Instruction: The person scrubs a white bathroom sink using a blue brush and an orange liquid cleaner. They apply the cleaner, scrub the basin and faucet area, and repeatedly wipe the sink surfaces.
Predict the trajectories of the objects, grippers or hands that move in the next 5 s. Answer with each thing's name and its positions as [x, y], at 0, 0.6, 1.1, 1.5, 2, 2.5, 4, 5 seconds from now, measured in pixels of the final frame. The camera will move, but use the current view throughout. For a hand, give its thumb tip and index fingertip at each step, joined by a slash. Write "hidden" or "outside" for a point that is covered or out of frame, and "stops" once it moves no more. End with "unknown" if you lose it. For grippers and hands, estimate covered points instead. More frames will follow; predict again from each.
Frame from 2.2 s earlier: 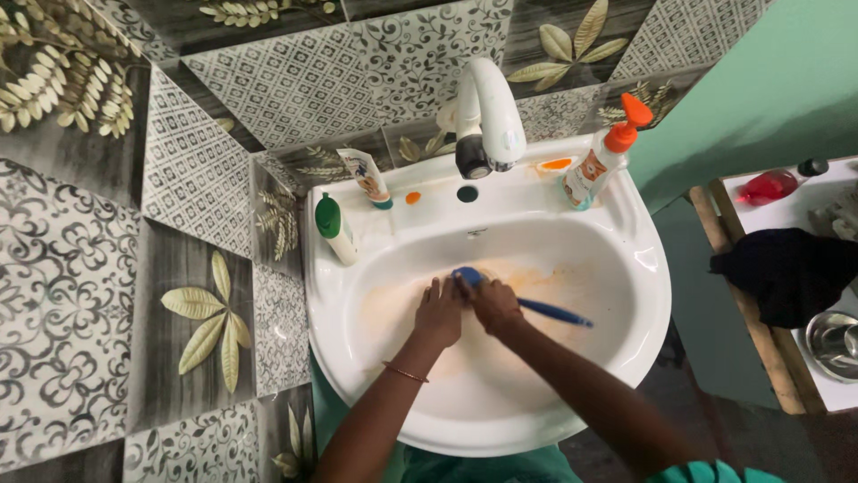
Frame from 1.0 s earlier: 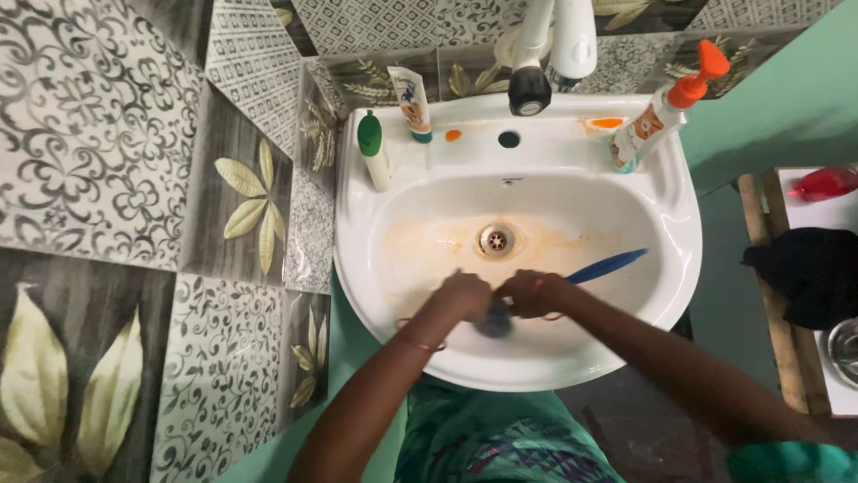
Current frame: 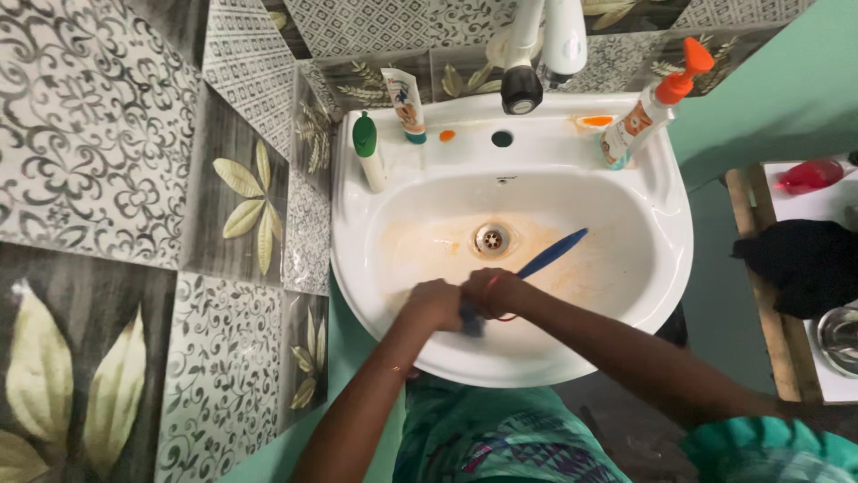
blue long-handled scrub brush: [524, 272] [580, 264] [557, 293] [632, 256] [589, 263] [586, 275] [549, 294] [595, 283]
left hand: [455, 325]/[450, 309] [501, 309]/[505, 305] [478, 312]/[467, 303] [521, 299]/[537, 268] [539, 263]/[540, 239] [527, 260]/[527, 247] [479, 289]/[473, 272] [460, 266]/[459, 250]
right hand: [482, 312]/[474, 304] [543, 297]/[537, 293] [489, 315]/[477, 304] [592, 243]/[593, 235] [553, 260]/[564, 240] [551, 296]/[558, 292] [505, 292]/[503, 282] [547, 268]/[545, 247]

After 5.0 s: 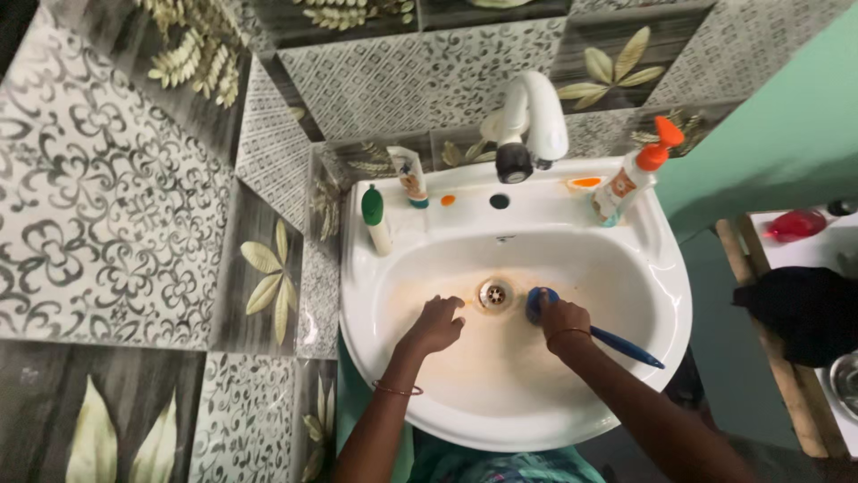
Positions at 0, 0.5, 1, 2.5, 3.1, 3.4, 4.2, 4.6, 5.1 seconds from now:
blue long-handled scrub brush: [595, 333] [569, 369] [573, 331] [512, 332] [564, 340] [571, 341] [572, 338] [584, 339] [583, 338]
clear soap bottle with orange pump: [629, 180] [629, 180] [629, 180] [540, 335] [625, 329] [647, 332] [621, 309] [663, 236] [643, 224]
left hand: [461, 321]/[459, 305] [503, 338]/[503, 308] [516, 348]/[527, 323] [522, 369]/[529, 339] [518, 370]/[527, 337] [520, 366]/[530, 338] [518, 358]/[533, 336] stops
right hand: [546, 319]/[543, 298] [513, 342]/[516, 339] [624, 179]/[716, 124] [500, 353]/[476, 320] [582, 314]/[569, 273] [606, 313]/[594, 270] [581, 286]/[595, 235] [629, 201]/[648, 161] [612, 188]/[636, 146]

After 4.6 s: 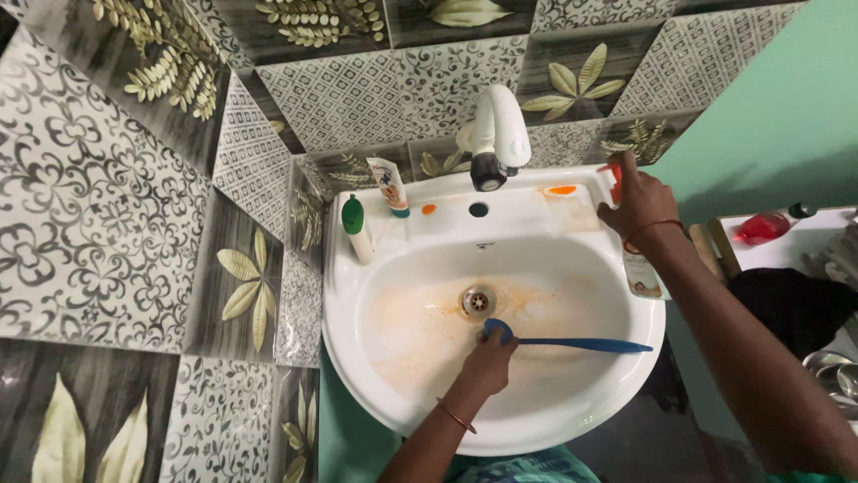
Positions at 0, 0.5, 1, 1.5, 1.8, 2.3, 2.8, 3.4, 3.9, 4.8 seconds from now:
blue long-handled scrub brush: [566, 342] [565, 342] [549, 340] [542, 340] [531, 340] [584, 343] [576, 347] [595, 276] [545, 223] [544, 207]
clear soap bottle with orange pump: [635, 239] [618, 228] [495, 269] [456, 242] [408, 208] [379, 205] [384, 184] stops
left hand: [500, 368]/[517, 342] [499, 366]/[516, 341] [498, 365]/[512, 341] [497, 365]/[510, 341] [497, 365]/[510, 341] [493, 371]/[503, 346] [507, 322]/[502, 305] [588, 279]/[598, 269] [556, 214]/[548, 211] [547, 210]/[542, 203]
right hand: [601, 206]/[616, 166] [584, 194]/[605, 153] [455, 242]/[456, 203] [417, 218]/[413, 185] [365, 186]/[392, 144] [343, 202]/[374, 138] [405, 240]/[436, 174] [634, 290]/[631, 246] [592, 232]/[583, 189] [579, 176]/[565, 167]

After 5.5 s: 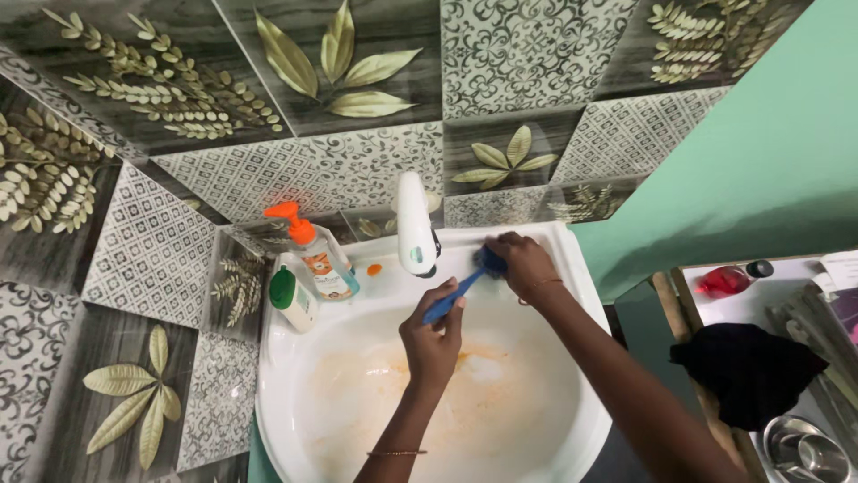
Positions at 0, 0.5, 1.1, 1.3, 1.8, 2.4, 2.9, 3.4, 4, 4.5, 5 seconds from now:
blue long-handled scrub brush: [466, 283] [480, 278] [493, 282] [462, 289] [480, 280] [472, 281] [480, 299] [504, 289] [505, 276] [504, 284] [462, 278]
left hand: [462, 301]/[457, 288] [476, 294]/[468, 281] [483, 314]/[483, 295] [452, 319]/[454, 304] [468, 303]/[469, 289] [463, 314]/[457, 292] [469, 335]/[464, 308] [488, 308]/[489, 290] [486, 291]/[486, 283] [478, 301]/[480, 296] [444, 307]/[444, 288]
right hand: [504, 263]/[489, 240] [514, 245]/[497, 228] [516, 259]/[510, 231] [485, 273]/[472, 239] [510, 259]/[504, 231] [496, 259]/[481, 232] [509, 282]/[493, 252] [529, 288]/[531, 250] [529, 282]/[532, 245] [520, 292]/[525, 257] [479, 274]/[474, 241]

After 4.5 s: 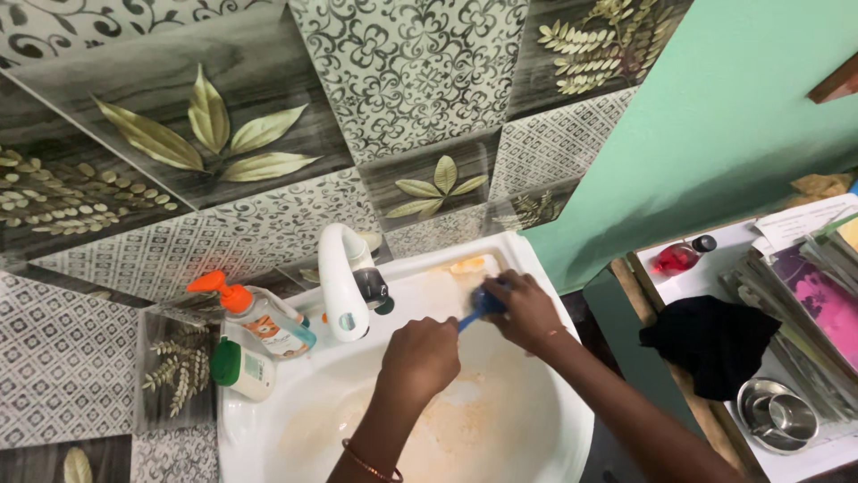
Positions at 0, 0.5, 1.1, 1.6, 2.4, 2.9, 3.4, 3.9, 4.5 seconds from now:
blue long-handled scrub brush: [469, 318] [425, 320] [425, 312] [454, 314] [469, 310] [497, 392] [516, 392] [519, 444] outside
left hand: [444, 344]/[446, 336] [410, 358]/[408, 336] [412, 350]/[410, 320] [446, 342]/[443, 328] [442, 340]/[451, 317] [469, 417]/[484, 396] [492, 411]/[501, 399] [489, 469]/[496, 450] outside
right hand: [488, 321]/[486, 283] [443, 309]/[432, 276] [445, 291]/[431, 268] [477, 297]/[466, 265] [499, 299]/[491, 267] [530, 391]/[538, 353] [548, 385]/[555, 349] [556, 446]/[563, 406] outside

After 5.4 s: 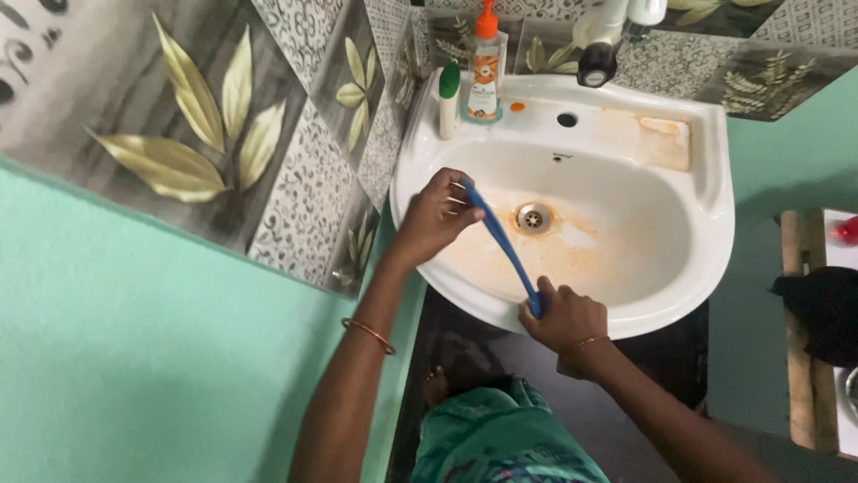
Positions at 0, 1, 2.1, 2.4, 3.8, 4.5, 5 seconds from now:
blue long-handled scrub brush: [505, 246] [441, 195] [520, 214] [513, 211] [504, 178] [501, 159] [561, 160]
left hand: [484, 214]/[476, 189] [433, 136]/[427, 110] [526, 177]/[507, 169] [528, 160]/[517, 152] [498, 147]/[501, 139] [515, 138]/[528, 120] [565, 132]/[559, 128]
right hand: [523, 305]/[541, 293] [424, 260]/[448, 254] [525, 255]/[539, 245] [504, 251]/[516, 240] [494, 202]/[520, 195] [493, 201]/[506, 192] [576, 183]/[594, 184]

